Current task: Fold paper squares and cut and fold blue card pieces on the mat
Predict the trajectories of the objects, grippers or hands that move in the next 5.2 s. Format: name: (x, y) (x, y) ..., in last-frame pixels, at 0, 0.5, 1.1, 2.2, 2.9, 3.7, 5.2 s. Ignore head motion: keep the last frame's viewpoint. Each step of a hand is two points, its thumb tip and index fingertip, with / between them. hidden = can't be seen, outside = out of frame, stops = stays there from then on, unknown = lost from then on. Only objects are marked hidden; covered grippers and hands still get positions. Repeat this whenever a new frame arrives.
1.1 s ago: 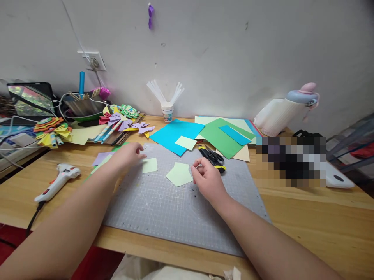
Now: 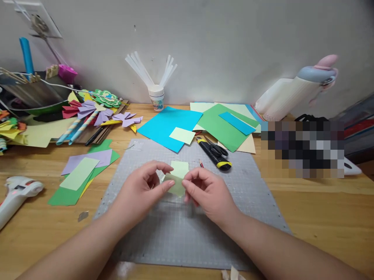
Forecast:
pale green paper square: (175, 184) (175, 179) (150, 174) (160, 179) (176, 185) stops
bunch of pale green paper squares: (180, 168) (180, 168) (180, 168) (181, 161) stops
left hand: (175, 181)/(172, 174) (166, 185)/(173, 184) (149, 177)/(147, 182) (155, 181)/(154, 187) (168, 194)/(170, 203) (176, 192)/(175, 198) (178, 193)/(178, 197)
right hand: (181, 181)/(184, 184) (183, 189)/(186, 180) (171, 217)/(168, 205) (186, 186)/(181, 179) (185, 196)/(184, 199) (193, 188)/(188, 192) (199, 200)/(185, 199)

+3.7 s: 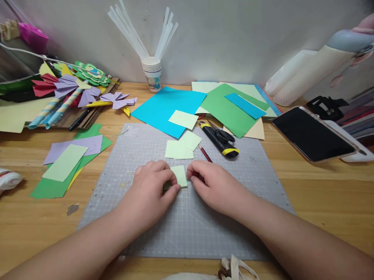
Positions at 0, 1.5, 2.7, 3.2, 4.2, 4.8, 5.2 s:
right hand: (195, 178)/(190, 183) (203, 191)/(186, 190) (203, 192)/(190, 197) (203, 191)/(190, 196) (205, 194)/(193, 196) (202, 196)/(189, 195) (202, 196)/(188, 195)

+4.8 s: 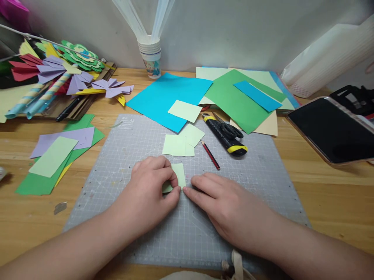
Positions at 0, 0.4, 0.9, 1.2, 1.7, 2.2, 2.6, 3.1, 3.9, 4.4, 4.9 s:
left hand: (175, 185)/(175, 190) (167, 186)/(165, 193) (165, 185)/(161, 192) (164, 185)/(161, 192) (168, 187)/(170, 194) (170, 203)/(180, 196) (168, 205)/(182, 194) (168, 205)/(183, 196) (157, 199)/(178, 197) (168, 187)/(165, 195) (167, 186)/(165, 193)
right hand: (202, 200)/(187, 197) (202, 200)/(186, 197) (202, 200)/(185, 197) (203, 202)/(183, 195) (202, 202)/(182, 197) (202, 198)/(189, 199) (204, 194)/(185, 193) (201, 196)/(186, 197) (200, 204)/(189, 202) (200, 202)/(188, 201) (198, 207)/(175, 192)

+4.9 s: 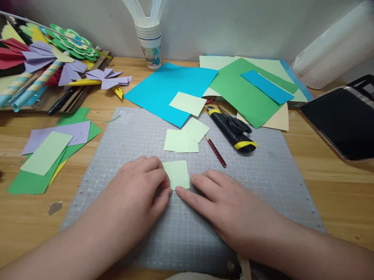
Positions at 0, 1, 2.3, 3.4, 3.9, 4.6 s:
left hand: (169, 185)/(167, 192) (163, 186)/(162, 191) (156, 183)/(158, 191) (155, 180)/(162, 184) stops
right hand: (202, 207)/(178, 191) (199, 204)/(174, 191) (182, 218)/(168, 194) (180, 212)/(163, 197) (177, 214)/(163, 198) (200, 204)/(194, 207)

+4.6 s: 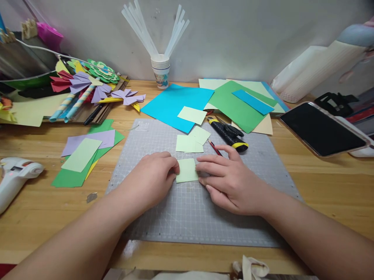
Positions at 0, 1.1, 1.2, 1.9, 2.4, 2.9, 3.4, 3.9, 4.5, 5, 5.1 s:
pale green paper square: (186, 170) (208, 187) (209, 190) (206, 188) (203, 198) (210, 198) (207, 186) (209, 184) (211, 182) (209, 187) (210, 186)
left hand: (173, 171)/(178, 176) (204, 177)/(199, 187) (203, 180)/(198, 189) (193, 175)/(188, 184) (198, 191)/(201, 196) (193, 189)/(194, 194) (201, 175)/(199, 176) (205, 190)/(206, 200) (200, 180)/(199, 191) (203, 178)/(200, 181) (203, 180)/(203, 180)
right hand: (209, 186)/(205, 191) (209, 181)/(217, 184) (210, 178)/(212, 178) (211, 176)/(216, 181) (207, 195)/(211, 199) (214, 188)/(221, 193) (216, 176)/(221, 182) (216, 189)/(214, 193) (230, 178)/(226, 182) (213, 175)/(214, 178) (213, 175)/(211, 177)

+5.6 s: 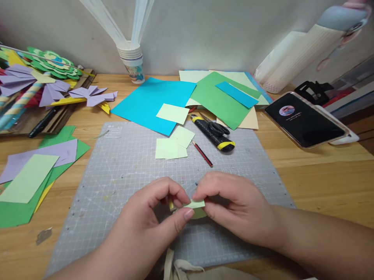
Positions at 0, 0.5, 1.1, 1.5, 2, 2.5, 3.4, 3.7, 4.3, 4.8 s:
pale green paper square: (195, 212) (190, 215) (192, 218) (190, 216) (192, 217) (194, 221) (192, 216) (192, 216) (195, 224) (196, 212)
left hand: (192, 205)/(188, 209) (189, 204)/(185, 212) (182, 191)/(179, 197) (180, 195)/(179, 192) (181, 193)/(181, 197) (180, 198)/(180, 201) (189, 206)/(189, 214) (187, 202)/(189, 213) (188, 209)/(188, 222) (172, 187)/(171, 192)
right hand: (204, 199)/(196, 209) (193, 207)/(197, 211) (191, 190)/(194, 192) (190, 192)/(191, 193) (194, 192)/(196, 191) (197, 198)/(199, 199) (196, 214)/(196, 208) (196, 204)/(202, 211) (195, 214)/(203, 219) (199, 192)/(209, 200)

